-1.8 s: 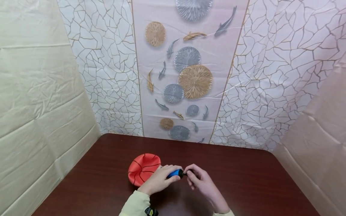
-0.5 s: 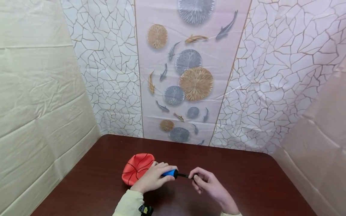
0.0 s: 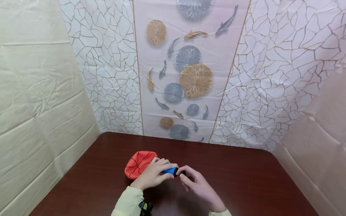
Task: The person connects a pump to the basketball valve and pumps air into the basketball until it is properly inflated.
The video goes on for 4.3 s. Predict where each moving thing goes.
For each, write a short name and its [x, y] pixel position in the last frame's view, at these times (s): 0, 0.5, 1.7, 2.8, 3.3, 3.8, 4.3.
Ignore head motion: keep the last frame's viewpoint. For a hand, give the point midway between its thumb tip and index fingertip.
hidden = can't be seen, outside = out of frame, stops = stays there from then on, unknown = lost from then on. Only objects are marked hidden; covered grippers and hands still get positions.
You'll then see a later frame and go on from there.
blue and black hand pump: [170, 171] [165, 165] [167, 167] [162, 165] [166, 171] [164, 167] [165, 167]
left hand: [179, 170] [176, 165] [176, 167] [172, 164] [175, 170] [175, 167] [175, 167]
right hand: [182, 173] [194, 169] [196, 171] [194, 174] [182, 177] [185, 172] [187, 170]

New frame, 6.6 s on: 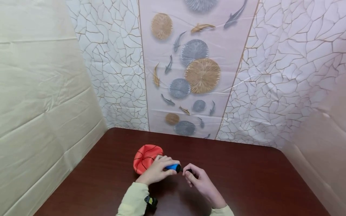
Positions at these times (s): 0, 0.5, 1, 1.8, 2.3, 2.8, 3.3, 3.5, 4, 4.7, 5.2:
blue and black hand pump: [172, 167] [171, 166] [174, 166] [173, 163] [180, 168] [173, 163] [177, 166] [174, 163] [178, 164] [174, 158] [178, 164]
left hand: [182, 166] [181, 166] [185, 166] [183, 164] [190, 168] [182, 162] [188, 166] [184, 163] [188, 164] [182, 158] [188, 164]
right hand: [188, 172] [188, 174] [193, 171] [205, 171] [192, 169] [205, 171] [188, 169] [195, 167] [191, 163] [206, 160] [190, 163]

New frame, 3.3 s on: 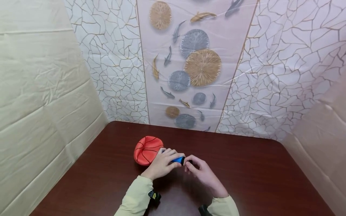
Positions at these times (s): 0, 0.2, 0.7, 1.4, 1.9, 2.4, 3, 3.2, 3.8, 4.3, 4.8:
small red basketball: [148, 151] [146, 150] [149, 151] [146, 150] [149, 150] [147, 149] [147, 150] [148, 150] [146, 152] [140, 151] [146, 152]
blue and black hand pump: [177, 160] [173, 156] [178, 157] [173, 152] [178, 157] [172, 154] [168, 155] [167, 157] [174, 154] [168, 150] [173, 155]
left hand: [187, 159] [184, 156] [188, 157] [182, 151] [188, 157] [181, 153] [177, 155] [176, 156] [183, 153] [178, 150] [183, 154]
right hand: [188, 162] [195, 161] [190, 157] [205, 153] [189, 156] [204, 153] [194, 158] [193, 159] [186, 156] [202, 153] [186, 156]

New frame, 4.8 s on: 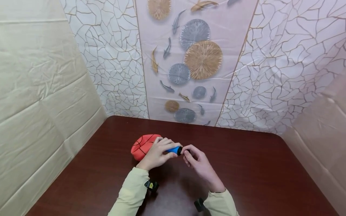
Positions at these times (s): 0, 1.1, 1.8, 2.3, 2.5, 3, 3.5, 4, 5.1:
right hand: [186, 151] [198, 152] [194, 150] [186, 153] [190, 152] [186, 153] [195, 153] [193, 155] [203, 153]

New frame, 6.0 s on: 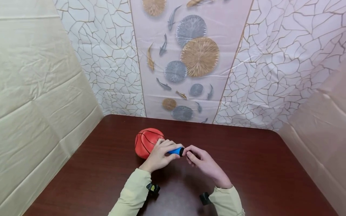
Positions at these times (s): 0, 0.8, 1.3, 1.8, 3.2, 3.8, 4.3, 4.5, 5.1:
small red basketball: [149, 143] [145, 147] stops
blue and black hand pump: [176, 151] [173, 150] [171, 147] [172, 148] [172, 146] [172, 145] [170, 144] [172, 145] [173, 145]
left hand: [186, 151] [184, 150] [182, 147] [180, 147] [181, 145] [181, 144] [179, 143] [182, 144] [183, 144]
right hand: [188, 153] [186, 151] [191, 149] [190, 148] [186, 146] [188, 144] [197, 144] [195, 146] [205, 144]

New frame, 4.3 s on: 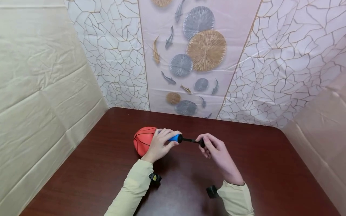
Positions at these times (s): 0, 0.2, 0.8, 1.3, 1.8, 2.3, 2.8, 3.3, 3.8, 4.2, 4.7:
blue and black hand pump: [175, 138] [176, 139] [177, 139] [183, 144] [178, 140] [173, 137] [179, 143] [178, 141] [174, 138] [182, 140] [175, 138]
left hand: [184, 137] [186, 138] [187, 138] [193, 143] [188, 140] [183, 138] [188, 142] [188, 141] [184, 137] [192, 140] [185, 136]
right hand: [202, 139] [200, 140] [210, 139] [197, 143] [205, 141] [206, 139] [194, 142] [198, 142] [209, 137] [198, 138] [208, 136]

